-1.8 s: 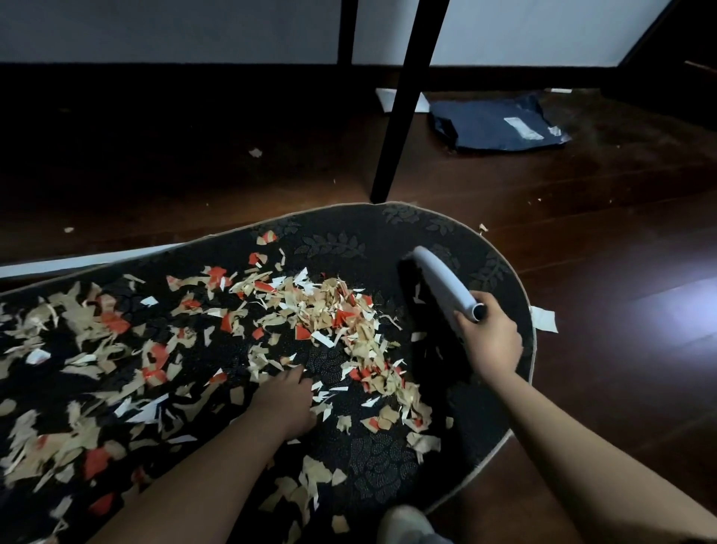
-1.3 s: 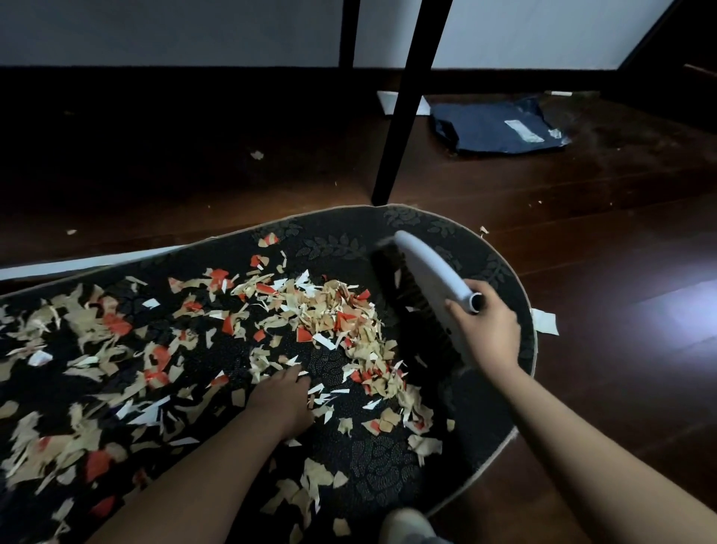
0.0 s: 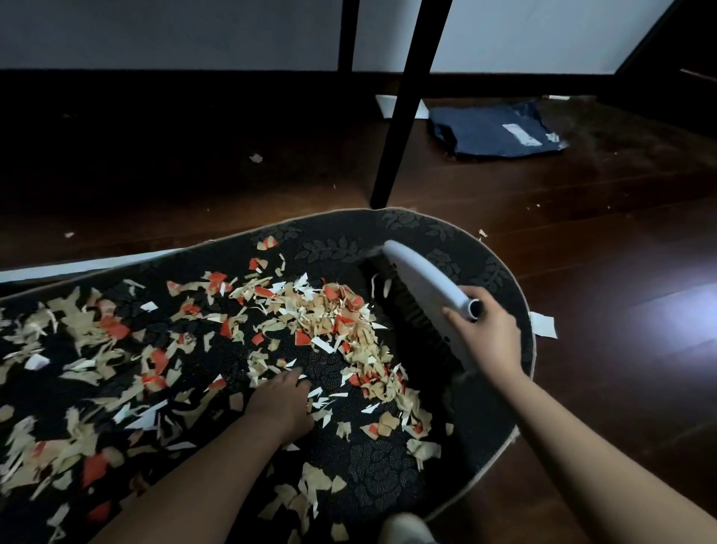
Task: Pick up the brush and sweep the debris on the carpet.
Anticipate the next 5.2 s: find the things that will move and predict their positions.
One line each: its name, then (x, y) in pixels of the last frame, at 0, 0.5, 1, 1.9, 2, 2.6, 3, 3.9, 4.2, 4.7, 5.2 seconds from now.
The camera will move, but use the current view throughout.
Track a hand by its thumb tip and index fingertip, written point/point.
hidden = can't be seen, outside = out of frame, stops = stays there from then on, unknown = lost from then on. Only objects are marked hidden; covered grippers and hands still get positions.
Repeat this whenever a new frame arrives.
white hand brush: (426, 286) (386, 303) (392, 283) (340, 302) (345, 282) (343, 277) (323, 243) (261, 224) (262, 270) (284, 229) (292, 225)
pile of paper scraps: (338, 329) (335, 331) (329, 329) (311, 337) (306, 336) (313, 332) (296, 331) (296, 319) (294, 321) (298, 325) (297, 327)
left hand: (317, 408)/(313, 368) (315, 403)/(312, 363) (299, 400)/(294, 363) (273, 388)/(279, 357) (269, 383)/(277, 351) (250, 381)/(257, 349) (211, 365)/(223, 321) (170, 361)/(174, 330) (173, 377)/(177, 346) (178, 377)/(181, 347) (186, 380)/(188, 348)
right hand: (446, 309)/(453, 292) (408, 326)/(413, 308) (409, 305)/(413, 287) (370, 324)/(369, 300) (376, 308)/(378, 285) (373, 292)/(372, 273) (362, 254)/(353, 233) (303, 224)/(293, 213) (304, 261)/(291, 247) (325, 228)/(318, 216) (334, 233)/(328, 218)

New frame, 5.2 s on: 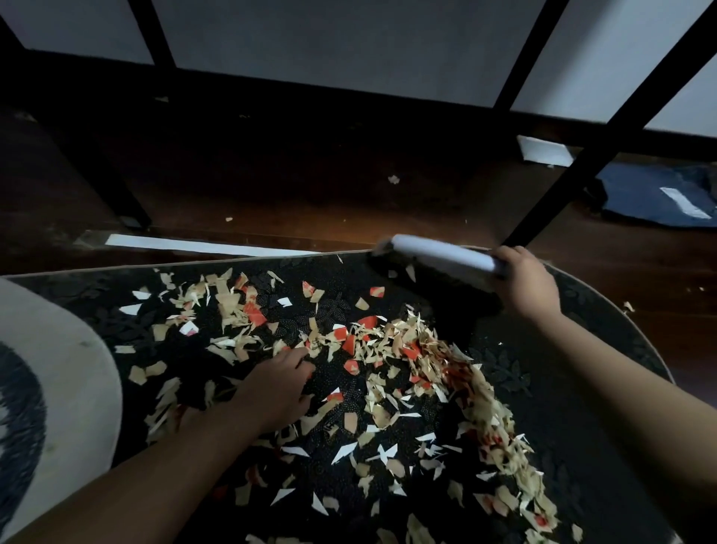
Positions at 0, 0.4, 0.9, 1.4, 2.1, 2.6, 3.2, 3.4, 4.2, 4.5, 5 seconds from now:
white hand brush: (445, 258) (423, 292) (429, 280) (441, 270) (431, 273) (414, 288) (400, 305) (387, 255) (363, 258) (348, 280) (358, 255)
pile of paper scraps: (420, 361) (421, 364) (426, 364) (425, 367) (426, 369) (423, 370) (418, 371) (414, 374) (388, 371) stops
left hand: (317, 387)/(320, 355) (322, 391)/(330, 358) (321, 399)/(327, 362) (319, 399)/(326, 362) (316, 395)/(321, 361) (307, 394)/(316, 356) (302, 394)/(308, 356) (293, 394)/(293, 345) (255, 397)/(252, 349) stops
right hand: (491, 277)/(487, 259) (466, 305)/(459, 287) (474, 298)/(466, 280) (484, 288)/(479, 267) (469, 288)/(464, 269) (466, 303)/(454, 280) (449, 317)/(437, 294) (431, 274)/(423, 254) (409, 270)/(399, 250) (394, 285)/(383, 268) (403, 265)/(395, 252)

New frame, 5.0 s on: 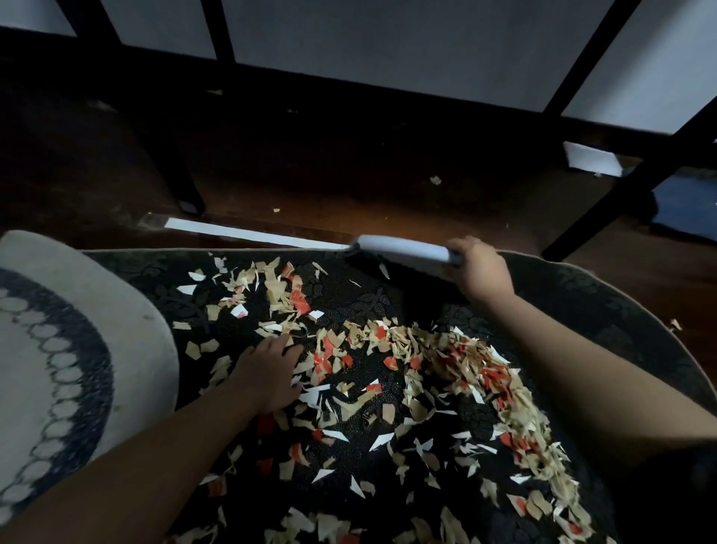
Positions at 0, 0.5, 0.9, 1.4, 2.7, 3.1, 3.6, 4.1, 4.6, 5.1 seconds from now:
white hand brush: (406, 252) (405, 275) (408, 301) (386, 282) (329, 297) (328, 261) (333, 264) (317, 316) (305, 290) (314, 259)
pile of paper scraps: (431, 367) (431, 368) (430, 369) (430, 372) (374, 370) (362, 372) (375, 373) (369, 374) (360, 376) (363, 373)
left hand: (305, 381)/(302, 337) (303, 383)/(301, 338) (304, 383)/(303, 340) (303, 382)/(301, 338) (240, 371)/(233, 333) (234, 376)/(227, 336) (244, 378)/(234, 338) (240, 378)/(229, 340) (232, 379)/(226, 342) (229, 378)/(226, 344)
right hand: (450, 265)/(443, 251) (458, 281)/(442, 259) (452, 306)/(438, 287) (432, 289)/(419, 270) (379, 288)/(359, 273) (365, 273)/(362, 259) (380, 266)/(370, 250) (367, 306)/(347, 291) (344, 295)/(335, 277) (361, 267)/(349, 247)

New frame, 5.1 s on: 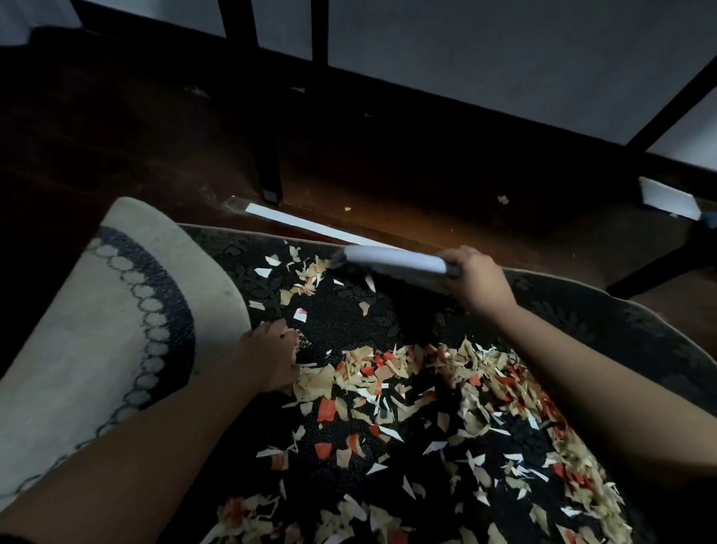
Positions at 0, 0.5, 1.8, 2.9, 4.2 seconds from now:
white hand brush: (395, 262) (384, 314) (373, 287) (374, 299) (344, 275)
pile of paper scraps: (431, 379) (431, 381) (421, 382) (425, 381) (396, 380)
left hand: (302, 361)/(298, 329) (301, 363)/(296, 332) (298, 364)/(287, 329) (284, 365)/(278, 329) (254, 369)/(249, 331)
right hand: (442, 277)/(432, 256) (434, 312)/(415, 295) (409, 295)/(404, 277) (423, 300)/(404, 281) (394, 272)/(377, 254)

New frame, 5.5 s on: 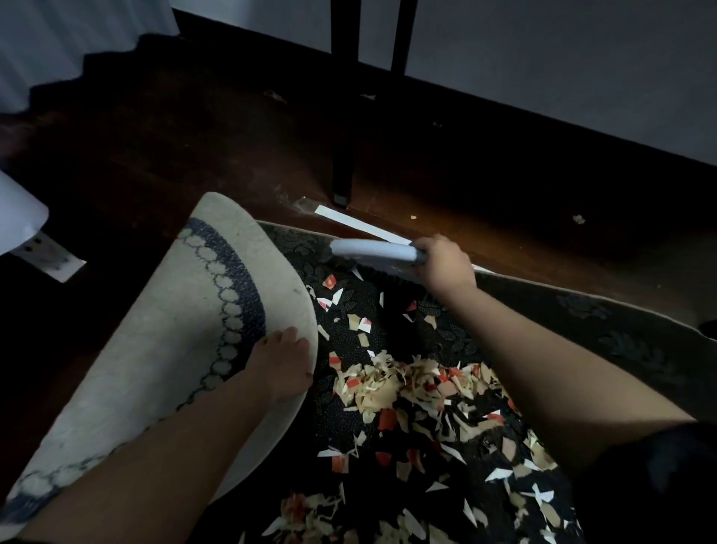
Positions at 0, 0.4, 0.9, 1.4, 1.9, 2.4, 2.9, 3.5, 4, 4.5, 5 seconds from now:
white hand brush: (375, 254) (393, 307) (369, 263) (407, 309) (359, 284) (386, 280) (380, 323) (355, 288) (374, 281) (397, 334) (383, 320)
pile of paper scraps: (431, 398) (459, 400) (434, 399) (460, 399) (437, 400) (457, 402) (455, 399) (436, 402) (454, 401) (461, 401) (448, 403)
left hand: (313, 368)/(303, 341) (313, 370)/(304, 344) (309, 366)/(299, 339) (311, 368)/(302, 343) (307, 365)/(294, 347) (305, 367)/(293, 345) (305, 366)/(293, 345) (302, 370)/(290, 345) (304, 369)/(290, 350) (306, 376)/(293, 350) (312, 388)/(295, 364)
right hand: (415, 263)/(407, 247) (438, 287)/(421, 277) (411, 264)/(404, 246) (456, 287)/(434, 274) (402, 288)/(392, 270) (438, 274)/(420, 255) (424, 304)/(405, 291) (401, 287)/(387, 270) (426, 270)/(406, 254) (443, 311)/(423, 297) (430, 318)/(414, 300)

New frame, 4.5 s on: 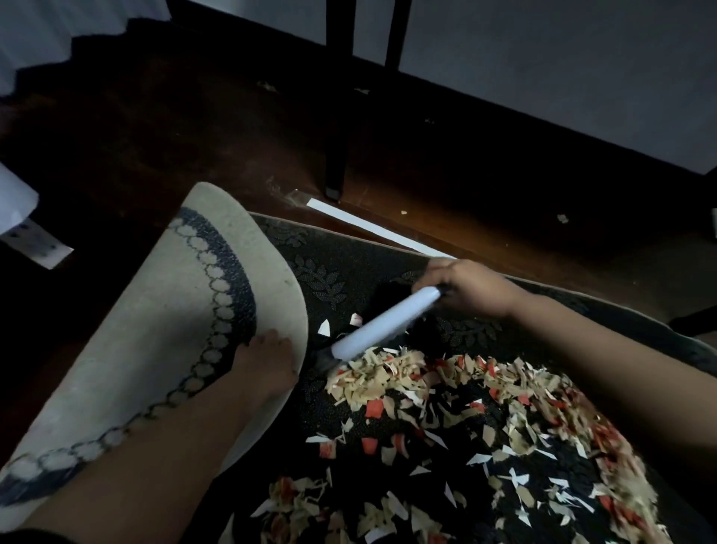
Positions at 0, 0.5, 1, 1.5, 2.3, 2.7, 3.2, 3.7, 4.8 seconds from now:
white hand brush: (387, 324) (373, 311) (389, 281) (415, 342) (451, 302) (471, 316) (483, 286) (457, 338) (468, 295)
pile of paper scraps: (446, 388) (434, 391) (445, 398) (454, 406) (468, 408) (468, 402) (475, 407) (475, 406) (470, 406)
left hand: (297, 364)/(284, 339) (302, 376)/(286, 353) (306, 380)/(291, 353) (311, 382)/(293, 354) (320, 384)/(306, 358) (329, 386)/(317, 358) (332, 384)/(321, 355) (329, 385)/(318, 355) (323, 382)/(315, 357)
right hand: (431, 302)/(411, 289) (418, 309)/(404, 292) (441, 281)/(425, 263) (470, 336)/(449, 318) (509, 314)/(492, 291) (519, 332)/(508, 310) (535, 305)/(525, 282) (510, 340)/(491, 321) (519, 310)/(505, 288)

